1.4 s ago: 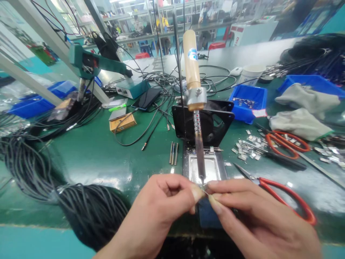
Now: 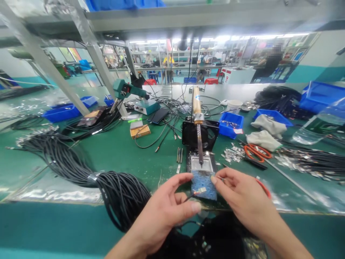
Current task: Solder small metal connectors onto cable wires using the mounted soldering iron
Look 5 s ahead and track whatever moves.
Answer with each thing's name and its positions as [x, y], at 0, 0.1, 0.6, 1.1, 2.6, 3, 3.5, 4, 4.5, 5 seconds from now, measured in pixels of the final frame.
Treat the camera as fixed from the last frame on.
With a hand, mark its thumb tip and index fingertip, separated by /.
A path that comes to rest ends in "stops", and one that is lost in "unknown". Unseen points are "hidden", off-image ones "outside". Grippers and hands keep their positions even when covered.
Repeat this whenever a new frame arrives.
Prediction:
black cable with metal connector: [198, 192] [193, 187] [194, 195] [199, 202] [204, 215] [206, 212] [210, 215] [215, 222] stops
thin solder wire: [219, 178] [215, 173] [207, 173] hidden [217, 223] hidden hidden hidden hidden hidden
left hand: [203, 205]/[194, 179] [202, 200]/[193, 175] [204, 211]/[195, 179] [194, 203]/[194, 194] [200, 216]/[206, 218] [201, 213]/[207, 215] [210, 214]/[207, 218] [216, 223]/[215, 231] [217, 223]/[217, 231] [217, 224]/[214, 233]
right hand: [212, 175]/[216, 186] [208, 173]/[213, 184] [209, 175]/[211, 185] [222, 181]/[222, 188] [218, 220]/[207, 224] [213, 210]/[211, 223] [212, 213]/[218, 230] [217, 219]/[227, 238] [218, 219]/[230, 239] [220, 221]/[230, 246]

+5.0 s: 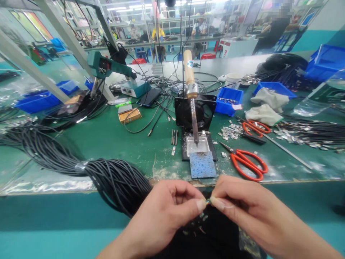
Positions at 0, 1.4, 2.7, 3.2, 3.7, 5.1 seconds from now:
black cable with metal connector: [208, 201] [208, 199] [203, 172] [199, 160] [198, 158] [198, 155]
left hand: [210, 202]/[207, 210] [210, 197]/[204, 204] [201, 169]/[197, 178] [197, 158]/[194, 167] [197, 153]/[193, 162] [197, 150]/[194, 157]
right hand: [214, 199]/[223, 220] [207, 197]/[220, 210] unknown

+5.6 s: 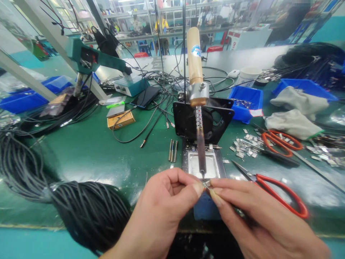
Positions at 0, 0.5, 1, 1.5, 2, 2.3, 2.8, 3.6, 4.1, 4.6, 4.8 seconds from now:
black cable with metal connector: [206, 184] [206, 183] [206, 181] [206, 180] [205, 180] [205, 180] [206, 180] [205, 181] [209, 199] [216, 256] outside
left hand: [205, 182]/[201, 192] [204, 180]/[201, 190] [204, 178]/[200, 190] [203, 175]/[199, 187] [204, 176]/[200, 188] [204, 178]/[200, 189] [204, 177]/[200, 188] [204, 176]/[199, 189] [207, 197]/[202, 209] [223, 254]/outside outside
right hand: [224, 210]/[209, 196] [219, 204]/[210, 194] [219, 201]/[207, 192] [217, 199]/[213, 192] [218, 199]/[214, 194] [216, 199]/[211, 192] [217, 197]/[212, 190] [219, 198]/[213, 195] [225, 202]/[221, 205] [220, 247]/[219, 252] outside

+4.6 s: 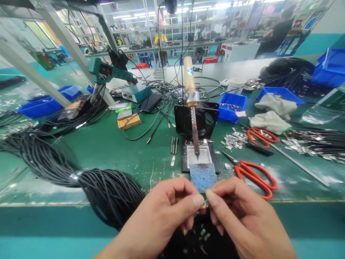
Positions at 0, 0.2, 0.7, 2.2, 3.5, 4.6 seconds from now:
black cable with metal connector: [205, 203] [207, 209] [213, 258] [214, 246] [209, 228] [210, 238]
left hand: [208, 198]/[202, 209] [208, 203]/[204, 212] [204, 246]/[203, 249] [201, 235]/[211, 253] [209, 227]/[203, 238] [211, 235]/[211, 245]
right hand: [207, 198]/[208, 204] [211, 205]/[212, 213] [213, 233]/[209, 229] [242, 245]/[220, 256] [212, 238]/[213, 239] [224, 232]/[215, 245]

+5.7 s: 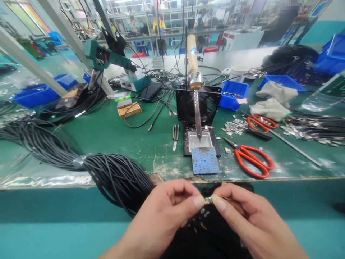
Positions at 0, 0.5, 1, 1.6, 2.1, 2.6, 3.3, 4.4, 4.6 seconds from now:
black cable with metal connector: [208, 200] [210, 201] [209, 198] [209, 198] [206, 178] [202, 165] [203, 162] [200, 146] [200, 144]
thin solder wire: hidden hidden hidden hidden [215, 182] [204, 169] [204, 167] [200, 150] [200, 148]
left hand: [211, 198]/[203, 207] [214, 199]/[206, 206] [214, 196]/[204, 202] [216, 198]/[200, 201] [207, 177]/[198, 185] [203, 163]/[197, 171] [204, 161]/[196, 169] [202, 144]/[196, 152] [203, 141]/[194, 151]
right hand: [209, 203]/[210, 212] [215, 200]/[212, 212] [214, 198]/[214, 209] [213, 195]/[214, 211] [222, 185]/[222, 194] [213, 179]/[210, 174] [212, 176]/[208, 173] [207, 158]/[204, 155] [206, 155]/[203, 153]

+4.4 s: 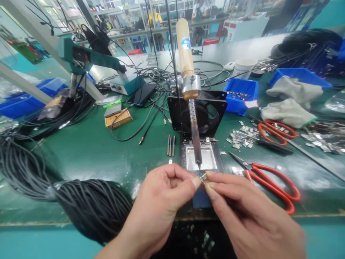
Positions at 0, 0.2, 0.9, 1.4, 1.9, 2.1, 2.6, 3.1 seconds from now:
black cable with metal connector: [203, 177] [203, 174] [202, 169] [202, 169] [202, 169] [202, 169] [202, 172] [207, 198]
thin solder wire: [203, 181] [203, 179] [203, 173] [203, 173] [203, 173] [203, 174] [204, 178] hidden
left hand: [206, 176]/[197, 188] [207, 173]/[195, 186] [203, 168]/[196, 179] [204, 169]/[194, 179] [203, 169]/[195, 178] [203, 168]/[196, 179] [203, 170]/[194, 180] [207, 192]/[201, 209]
right hand: [212, 193]/[208, 191] [211, 190]/[208, 188] [211, 183]/[208, 181] [210, 183]/[206, 180] [211, 183]/[207, 181] [212, 184]/[207, 182] [213, 187]/[210, 184] [215, 198]/[216, 203]

